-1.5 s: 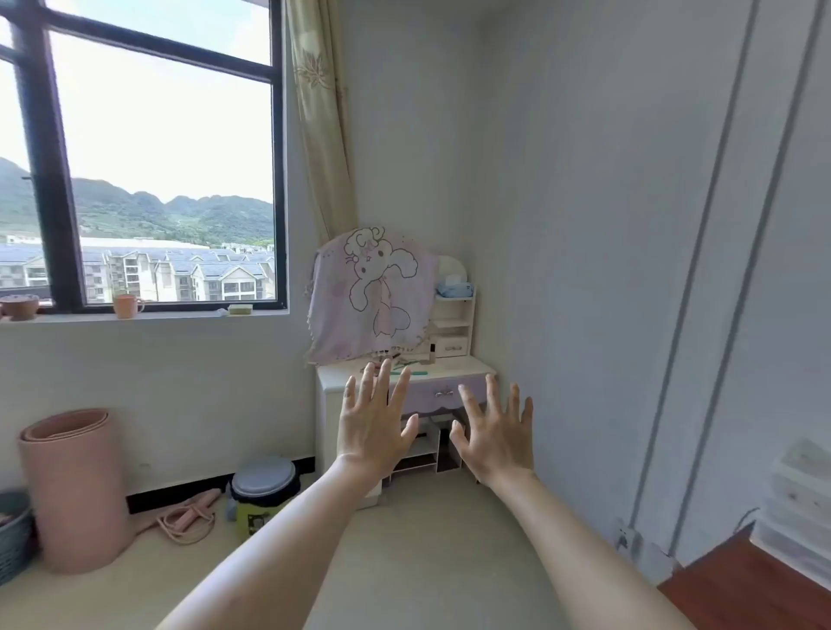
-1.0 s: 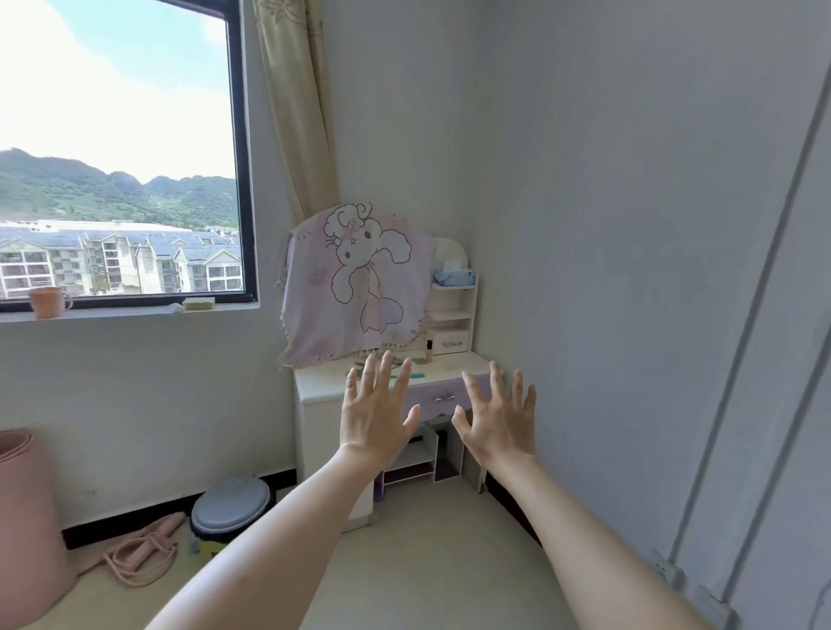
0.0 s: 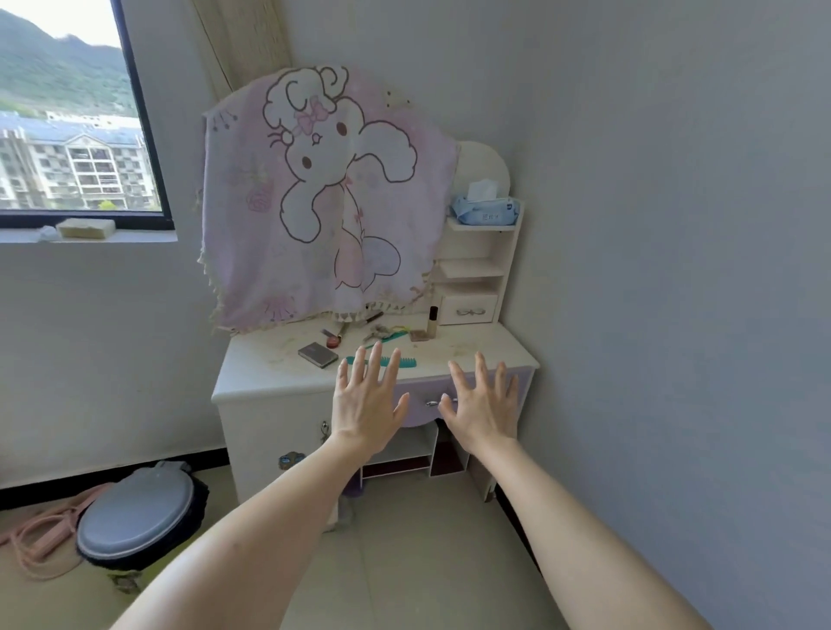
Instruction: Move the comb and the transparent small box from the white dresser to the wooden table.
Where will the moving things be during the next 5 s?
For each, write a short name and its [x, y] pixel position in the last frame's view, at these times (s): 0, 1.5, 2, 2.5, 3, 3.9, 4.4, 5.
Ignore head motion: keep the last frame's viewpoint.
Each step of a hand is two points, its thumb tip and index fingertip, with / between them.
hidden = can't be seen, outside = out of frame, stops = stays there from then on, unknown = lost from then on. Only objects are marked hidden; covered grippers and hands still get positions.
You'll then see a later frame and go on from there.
teal wide-tooth comb: [384, 362] [384, 362] [388, 357] [375, 351] [372, 349] [386, 284] [449, 267] [676, 422]
teal tail comb: [391, 336] [391, 336] [391, 336] [385, 336] [387, 337] [392, 283] [458, 260] [725, 411]
small transparent box: [419, 335] [419, 335] [419, 335] [417, 333] [417, 317] [417, 285] [493, 286] [788, 522]
left hand: [410, 388]/[395, 342] [391, 363]/[388, 366] [395, 364]/[393, 361] [378, 369]/[380, 350] [380, 365]/[380, 349] [380, 290]/[386, 281] [435, 277]/[447, 264] [698, 431]/[724, 409]
right hand: [443, 390]/[454, 355] [409, 339]/[408, 339] [412, 343]/[412, 348] [423, 355]/[415, 339] [421, 349]/[414, 336] [416, 298]/[421, 282] [485, 305]/[500, 287] [744, 556]/[822, 553]

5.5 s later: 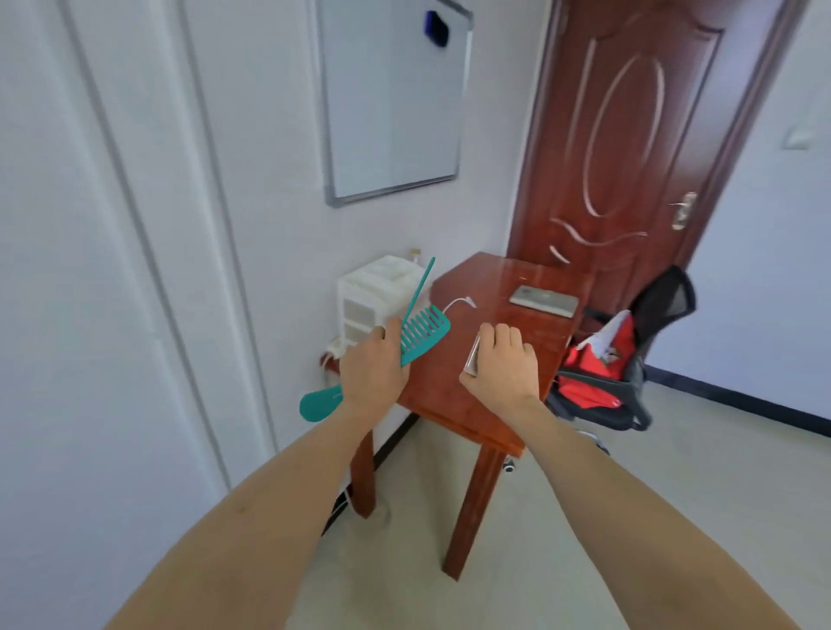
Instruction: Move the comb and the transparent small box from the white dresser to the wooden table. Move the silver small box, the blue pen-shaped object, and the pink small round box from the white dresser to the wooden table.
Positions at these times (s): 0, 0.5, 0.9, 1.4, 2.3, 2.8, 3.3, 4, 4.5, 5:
teal wide-tooth comb: [387, 360] [454, 328] [461, 340] [458, 362] [464, 368] [456, 369] [461, 366] [461, 366] hidden hidden
teal tail comb: [401, 325] [468, 305] [469, 322] [464, 349] [480, 365] [475, 368] [475, 368] [475, 368] hidden hidden
small transparent box: [474, 356] [519, 338] [511, 346] [489, 370] [488, 374] [483, 369] [487, 371] [487, 371] hidden hidden
left hand: [401, 352]/[392, 326] [470, 324]/[462, 300] [475, 334]/[464, 317] [476, 350]/[461, 345] [472, 360]/[464, 351] [465, 361]/[468, 354] [471, 354]/[473, 342] [431, 268]/[415, 245] [145, 328]/[72, 271] unknown
right hand: [468, 387]/[488, 349] [509, 344]/[532, 319] [503, 350]/[521, 333] [476, 375]/[495, 360] [481, 383]/[490, 371] [477, 379]/[486, 366] [477, 370]/[486, 359] [445, 273]/[445, 252] [222, 291]/[196, 253] unknown

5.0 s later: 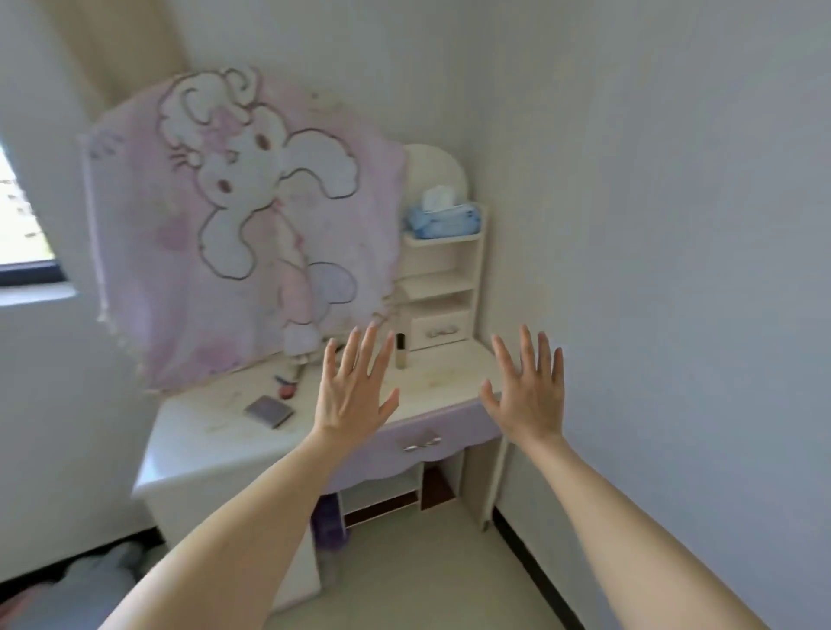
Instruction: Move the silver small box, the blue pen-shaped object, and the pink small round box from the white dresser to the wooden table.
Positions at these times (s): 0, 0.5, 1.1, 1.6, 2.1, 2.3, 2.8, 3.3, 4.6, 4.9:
flat silver box: [269, 412] [269, 412] [269, 412] [272, 415] [272, 413] [269, 412] [270, 409] [272, 408] [444, 349] [550, 417]
blue pen-shaped stick: [283, 381] [283, 381] [283, 381] [279, 378] [272, 391] [274, 388] [289, 389] [299, 393] [470, 363] [577, 477]
left hand: [393, 398]/[384, 338] [300, 417]/[276, 392] [284, 411]/[268, 405] [268, 430]/[274, 412] [264, 431]/[268, 408] [266, 431]/[255, 414] [269, 432]/[257, 413] [272, 433]/[264, 416] [448, 363]/[442, 343] [557, 439]/[551, 406]
right hand: [487, 379]/[498, 346] [344, 389]/[343, 367] [306, 408]/[300, 393] [285, 398]/[284, 399] [285, 408]/[279, 396] [290, 408]/[289, 395] [303, 410]/[296, 392] [306, 402]/[309, 398] [469, 386]/[467, 385] [591, 512]/[592, 520]

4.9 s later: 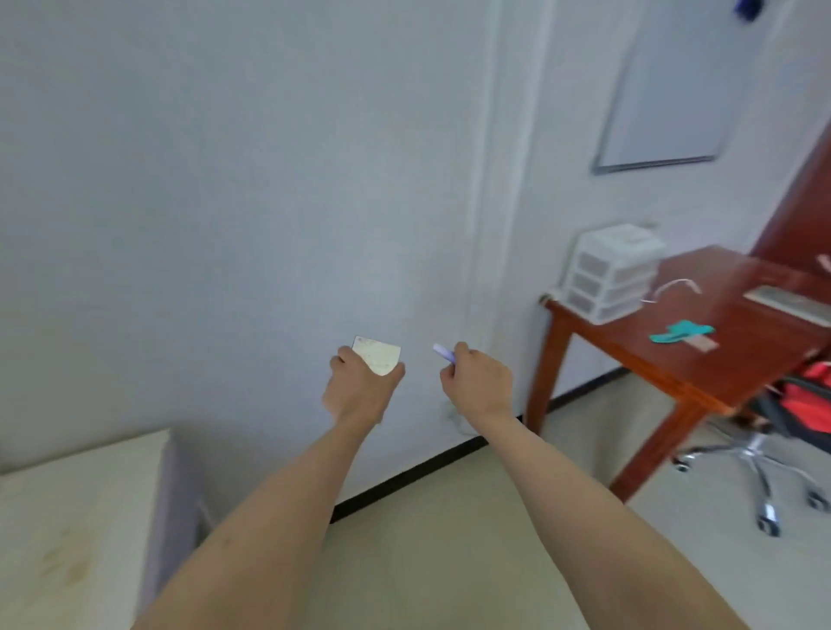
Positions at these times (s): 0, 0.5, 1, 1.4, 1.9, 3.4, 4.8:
flat silver box: [375, 359] [602, 333] [660, 324] [680, 325] [711, 346] [725, 359] [704, 349]
blue pen-shaped stick: [449, 356] [715, 357] [772, 365] [769, 354] [756, 372] [742, 373] [728, 381]
left hand: [398, 362]/[351, 358] [627, 339]/[581, 326] [680, 325]/[646, 310] [700, 324]/[668, 313] [735, 339]/[706, 330] [727, 345]/[727, 336] [710, 352]/[719, 346]
right hand: [460, 365]/[463, 368] [721, 365]/[730, 370] [776, 368]/[777, 375] [771, 352]/[775, 357] [759, 363]/[760, 369] [742, 356]/[748, 357] [729, 355]/[741, 354]

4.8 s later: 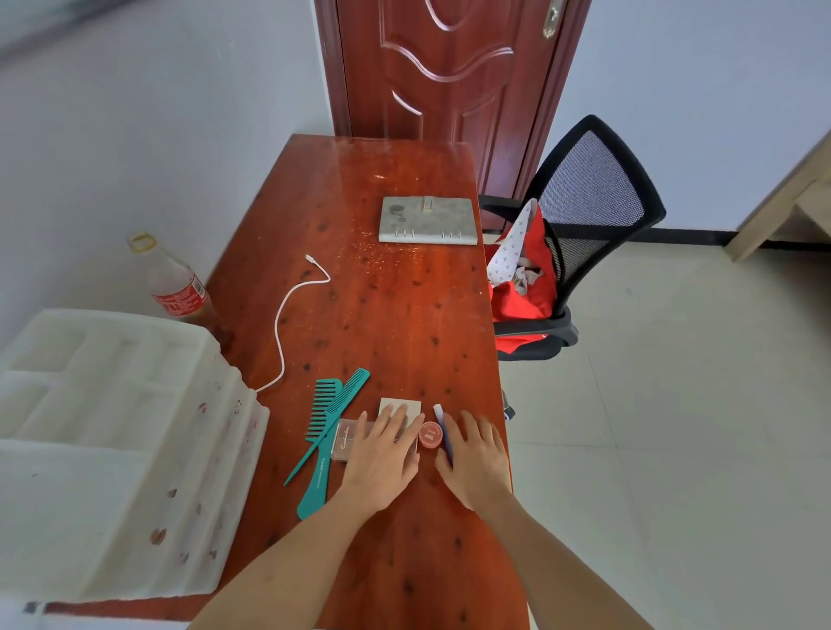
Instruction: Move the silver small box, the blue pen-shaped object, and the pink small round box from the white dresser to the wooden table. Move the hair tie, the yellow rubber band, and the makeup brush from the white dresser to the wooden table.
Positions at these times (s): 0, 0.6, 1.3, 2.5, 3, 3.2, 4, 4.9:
left hand: [412, 463]/[413, 427] [355, 457]/[308, 410] unknown
right hand: [438, 456]/[446, 427] [376, 408]/[365, 360] unknown

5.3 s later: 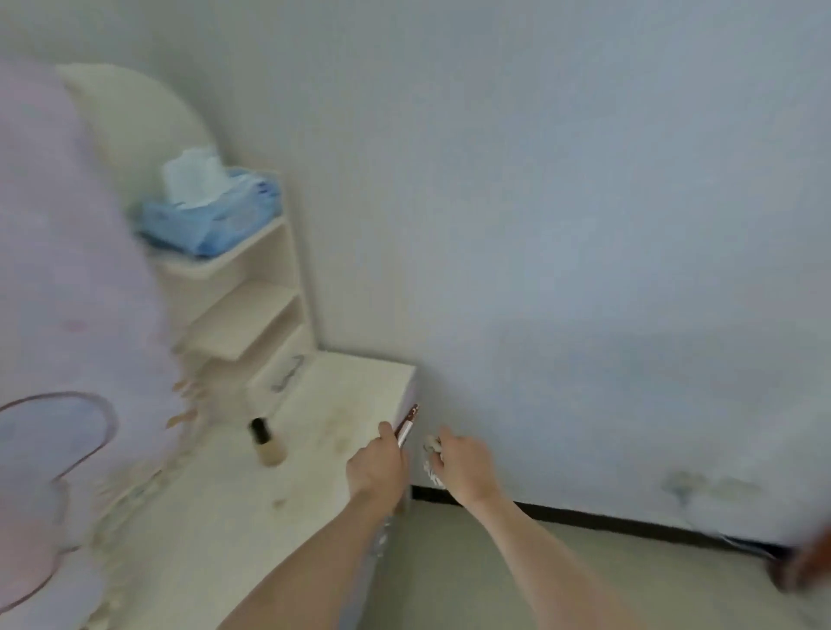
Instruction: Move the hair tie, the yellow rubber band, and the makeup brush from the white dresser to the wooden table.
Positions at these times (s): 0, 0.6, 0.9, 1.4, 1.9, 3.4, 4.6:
grey scrunchie hair tie: [432, 464] outside outside outside outside outside outside
dark red makeup brush: [405, 422] outside outside outside outside outside hidden
slim silver makeup brush: [403, 434] outside outside outside outside outside outside
left hand: [398, 445]/[386, 438] outside outside outside outside outside outside
right hand: [430, 445]/[438, 446] outside outside outside outside outside outside

